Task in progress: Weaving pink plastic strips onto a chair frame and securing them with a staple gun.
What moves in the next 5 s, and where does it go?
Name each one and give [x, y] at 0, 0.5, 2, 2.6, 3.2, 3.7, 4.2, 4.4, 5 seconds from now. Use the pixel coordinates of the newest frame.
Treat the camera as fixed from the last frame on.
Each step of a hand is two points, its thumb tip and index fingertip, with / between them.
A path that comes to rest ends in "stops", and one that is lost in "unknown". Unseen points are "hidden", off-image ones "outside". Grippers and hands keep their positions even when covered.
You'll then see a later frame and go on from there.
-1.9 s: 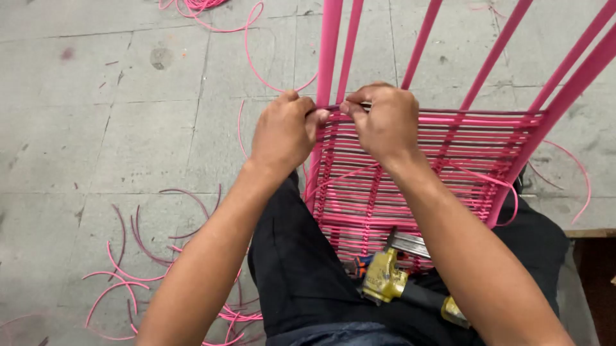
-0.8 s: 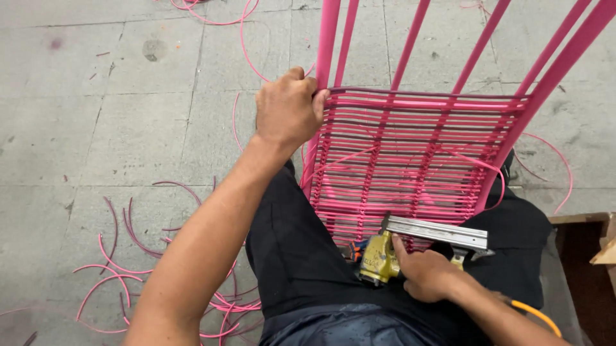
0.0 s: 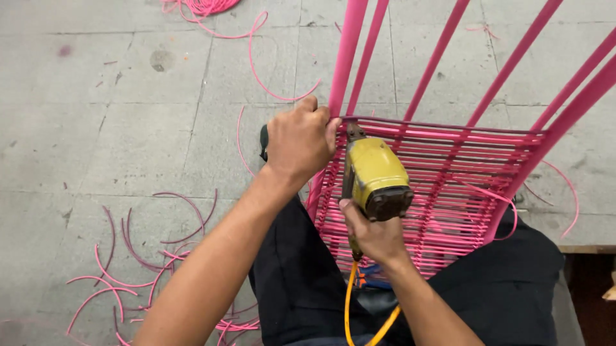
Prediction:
yellow pneumatic staple gun: [375, 183] [374, 180] [373, 225] [425, 304] [417, 314] stops
pink woven chair frame: [433, 139] [432, 141] [435, 139] [431, 149] [415, 147] [402, 154] [405, 129] [411, 125] [432, 129]
dark purple plastic strip: [433, 125] [432, 125] [440, 128] [423, 142] stops
left hand: [338, 122]/[325, 123] [339, 121]/[325, 122] [338, 123]/[321, 121] [293, 219]/[290, 216] [305, 224]/[300, 224] [304, 227]/[298, 229] [307, 229]/[299, 227] [313, 229]/[306, 229] [321, 230]/[314, 227]
right hand: [344, 203]/[347, 219] [342, 200]/[344, 217] [378, 255]/[370, 201] [406, 344]/[406, 289] [341, 162]/[353, 119] [393, 174]/[395, 147] [463, 167]/[508, 131] [414, 160]/[465, 131] [410, 198]/[430, 161]

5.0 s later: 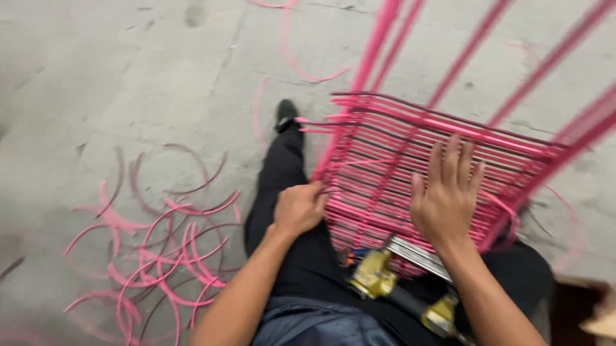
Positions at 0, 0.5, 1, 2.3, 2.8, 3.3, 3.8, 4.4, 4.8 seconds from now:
yellow pneumatic staple gun: [400, 286] [391, 268] hidden hidden hidden hidden hidden [448, 342] [448, 342]
pink woven chair frame: [448, 135] [495, 160] stops
pink plastic strip: hidden hidden hidden [190, 272] [195, 265] [198, 259] [235, 245] [399, 291] [447, 198]
dark purple plastic strip: hidden hidden hidden [223, 237] [217, 215] [228, 228] [239, 231] [481, 301] [459, 267]
pink plastic strip: hidden hidden hidden hidden hidden hidden [229, 255] [276, 249] [305, 245]
left hand: [327, 194]/[320, 190] [201, 266]/[202, 270] [212, 276]/[212, 276] [215, 243]/[203, 246] [223, 223]/[212, 233] [229, 237]/[226, 240] [231, 254]/[228, 247] outside/[452, 314] [411, 287]/[426, 241]
right hand: [417, 177]/[445, 143] [368, 266]/[362, 243] [420, 244]/[409, 225] unknown

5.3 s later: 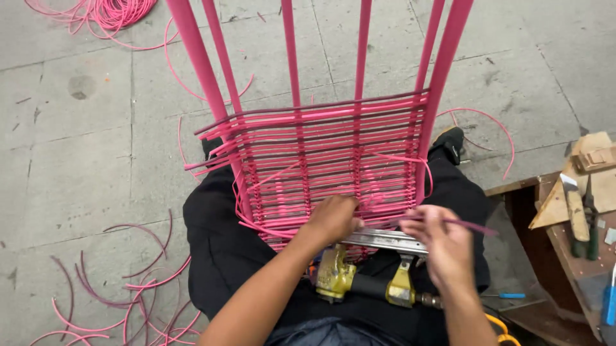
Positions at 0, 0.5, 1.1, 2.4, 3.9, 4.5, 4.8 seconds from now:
pink plastic strip: [303, 234] [311, 222] [307, 217] [307, 217] hidden [340, 94] [327, 99]
dark purple plastic strip: [395, 218] [349, 207] [327, 221] [322, 225] [328, 216] [343, 213] [343, 213]
pink plastic strip: [279, 229] [282, 225] [302, 227] stops
left hand: [362, 221]/[354, 206] [322, 228]/[327, 220] [238, 204]/[238, 199] [323, 231]/[323, 223] [312, 220]/[315, 210] [375, 126]/[386, 111] [376, 116]/[380, 106]
right hand: [432, 208]/[418, 209] [397, 188]/[387, 191] [364, 188]/[372, 198] [373, 187]/[376, 192] unknown

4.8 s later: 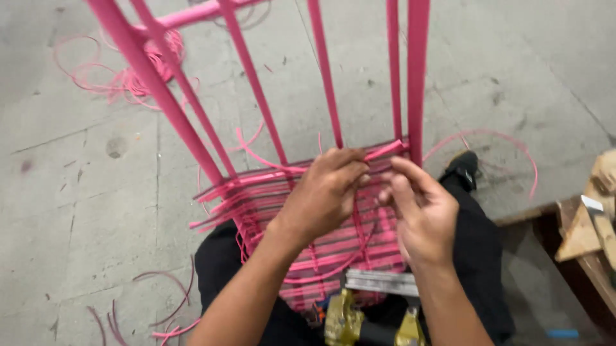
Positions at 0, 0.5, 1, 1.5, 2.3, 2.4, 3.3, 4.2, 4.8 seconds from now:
pink plastic strip: [313, 169] [326, 165] [327, 166] [326, 165] [311, 153] [319, 158] stops
left hand: [366, 178]/[369, 168] [373, 184]/[370, 172] [363, 176]/[382, 157] [383, 157]/[389, 153] [388, 141]/[387, 140] [391, 140]/[387, 139] [389, 142]/[387, 139] [389, 138]/[384, 142] [386, 140]/[382, 143]
right hand: [407, 175]/[401, 163] [403, 165]/[396, 158] [403, 165]/[397, 156] [408, 154]/[400, 143] [411, 158]/[405, 149] [411, 158]/[405, 149] [405, 133]/[420, 140] [372, 234]/[376, 232] [348, 321]/[338, 291]

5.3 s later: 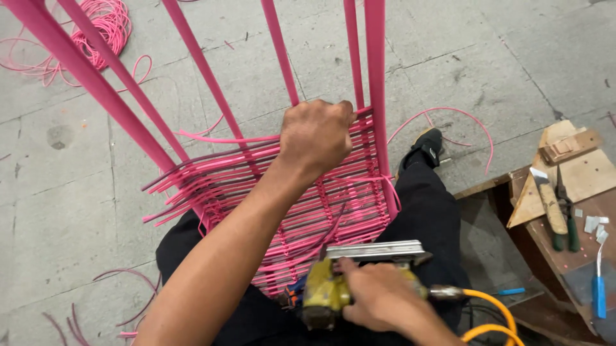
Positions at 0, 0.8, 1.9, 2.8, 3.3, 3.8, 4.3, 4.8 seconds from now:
yellow pneumatic staple gun: [356, 286] [409, 171] [408, 171] [398, 168] [387, 298] [374, 303] stops
pink plastic strip: [271, 137] [267, 140] [267, 140] [269, 138] [266, 144] [268, 150] [273, 144] [273, 150]
left hand: [338, 122]/[343, 123] [335, 124]/[339, 125] [333, 125]/[338, 125] [335, 124]/[339, 122] [321, 129]/[331, 115] [318, 145]/[321, 126] [316, 142]/[321, 116] [298, 213]/[304, 205]
right hand: [355, 310]/[348, 257] [378, 197]/[378, 174] [381, 198]/[386, 182] [375, 198]/[385, 170] [376, 326]/[348, 267] [341, 215]/[339, 214] [336, 123]/[337, 132] [348, 215]/[353, 218]

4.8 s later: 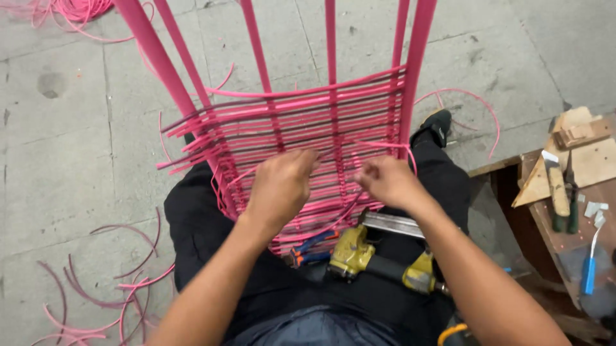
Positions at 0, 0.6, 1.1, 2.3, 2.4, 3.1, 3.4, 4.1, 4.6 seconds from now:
dark purple plastic strip: [327, 228] [333, 220] [389, 247] [293, 135] [292, 136] [294, 122] [295, 118] [286, 89] [280, 94]
left hand: [310, 165]/[316, 158] [308, 217]/[309, 207] [281, 252]/[283, 242] [351, 133]/[361, 124] [350, 131]/[359, 120] [338, 115]/[363, 94] [371, 106]/[373, 92] [371, 67]/[362, 71] [367, 65]/[359, 70]
right hand: [355, 176]/[360, 181] [367, 181]/[377, 168] [503, 164]/[491, 165] [384, 145]/[373, 126] [390, 132]/[381, 121] [393, 105]/[384, 100] [392, 94]/[385, 91] [404, 95]/[392, 95] [355, 142]/[347, 143]

